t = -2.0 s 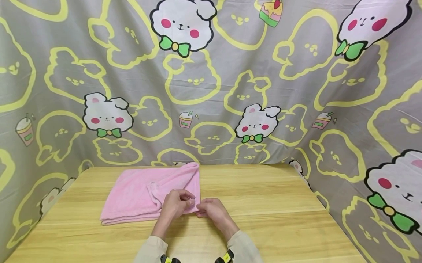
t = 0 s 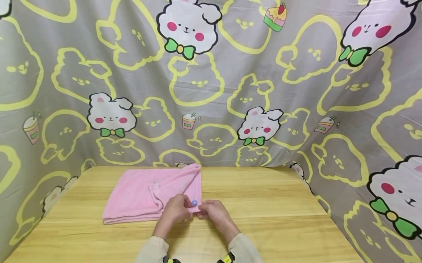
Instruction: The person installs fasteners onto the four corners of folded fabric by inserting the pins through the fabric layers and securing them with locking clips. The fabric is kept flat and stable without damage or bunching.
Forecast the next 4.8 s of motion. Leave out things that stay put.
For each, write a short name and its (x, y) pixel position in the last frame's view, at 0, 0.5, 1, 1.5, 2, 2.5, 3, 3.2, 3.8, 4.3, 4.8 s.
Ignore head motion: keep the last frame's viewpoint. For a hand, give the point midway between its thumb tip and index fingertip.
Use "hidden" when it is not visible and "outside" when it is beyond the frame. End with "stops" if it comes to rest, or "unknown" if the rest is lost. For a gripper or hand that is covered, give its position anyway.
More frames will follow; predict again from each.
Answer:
left hand: (189, 215) (190, 212) (175, 193) (162, 195) (163, 192) (180, 197) (184, 196) (186, 192) (191, 196) (188, 197) (187, 198)

